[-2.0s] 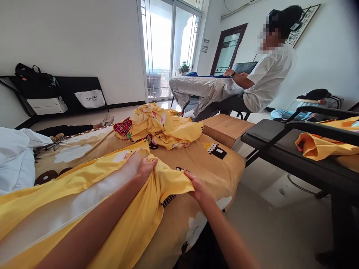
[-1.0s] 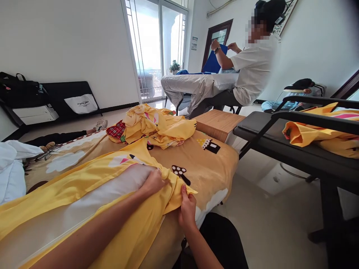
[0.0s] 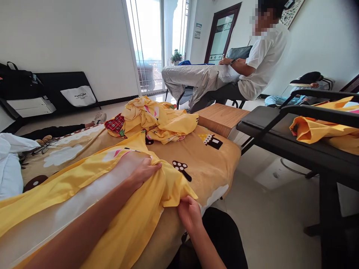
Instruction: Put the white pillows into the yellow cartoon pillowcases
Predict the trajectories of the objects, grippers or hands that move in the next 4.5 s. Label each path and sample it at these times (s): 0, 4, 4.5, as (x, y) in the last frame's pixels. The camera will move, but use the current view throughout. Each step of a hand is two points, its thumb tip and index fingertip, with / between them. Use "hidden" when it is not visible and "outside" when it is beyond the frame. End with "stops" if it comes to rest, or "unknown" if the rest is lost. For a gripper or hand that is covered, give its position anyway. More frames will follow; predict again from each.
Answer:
yellow cartoon pillowcase: (129, 213) (144, 176) (142, 185)
white pillow: (81, 202) (144, 144) (142, 152)
left hand: (169, 166)/(160, 165) (67, 159)/(70, 169) unknown

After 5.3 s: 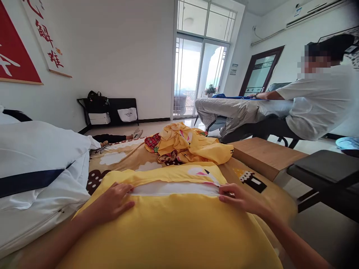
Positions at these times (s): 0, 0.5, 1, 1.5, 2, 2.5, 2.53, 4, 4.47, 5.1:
yellow cartoon pillowcase: (171, 224) (174, 221) (175, 210) (161, 208) (166, 216) (156, 217) (155, 217) (137, 221) (134, 224) (133, 225)
white pillow: (174, 189) (174, 187) (174, 160) (171, 177) (168, 189) hidden hidden hidden hidden hidden
left hand: (134, 200)/(134, 195) (132, 185)/(132, 183) (114, 161)/(102, 172) (107, 157)/(89, 171) (134, 191)/(125, 204) (106, 193)/(109, 180) (107, 195)/(110, 181) (103, 196)/(102, 200) (99, 195)/(100, 201) (102, 196)/(101, 202)
right hand: (214, 194)/(224, 202) (216, 183)/(217, 185) (232, 157)/(239, 163) (212, 156)/(217, 163) (206, 185)/(206, 190) (192, 185)/(188, 171) (188, 191)/(183, 175) (111, 194)/(113, 195) (103, 194)/(106, 197) (108, 194)/(114, 195)

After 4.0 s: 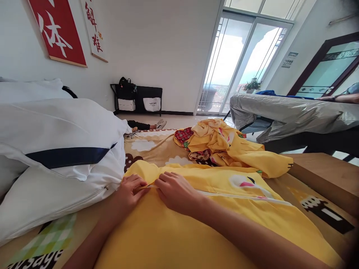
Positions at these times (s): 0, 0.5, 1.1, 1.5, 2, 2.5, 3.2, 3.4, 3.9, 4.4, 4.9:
yellow cartoon pillowcase: (191, 228) (188, 230) (188, 232) (188, 233) (200, 231) (225, 239) (226, 239) (225, 241) (230, 248) (220, 245) (222, 246)
left hand: (150, 187)/(147, 190) (145, 184)/(146, 191) (148, 186)/(146, 192) (148, 187)/(146, 194) (145, 186)/(141, 193) (220, 200)/(215, 195) (235, 216)/(224, 197) (239, 217)/(223, 198) (235, 203)/(228, 203) (235, 204)/(230, 208) (233, 205)/(230, 211)
right hand: (159, 187)/(159, 189) (151, 185)/(152, 188) (158, 187)/(161, 189) (168, 191)/(171, 191) (213, 197)/(217, 200) (237, 194)/(237, 199) (235, 204)/(235, 204) (237, 202)/(236, 203) (241, 199)/(243, 203) (261, 203)/(265, 210) (282, 201)/(288, 208)

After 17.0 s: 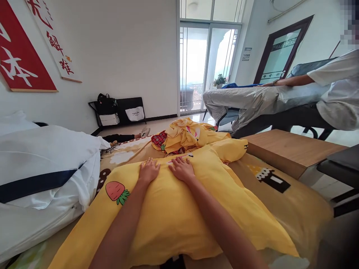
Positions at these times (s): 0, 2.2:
left hand: (157, 167)/(155, 163) (131, 173)/(130, 165)
right hand: (171, 167)/(173, 161) (225, 167)/(224, 168)

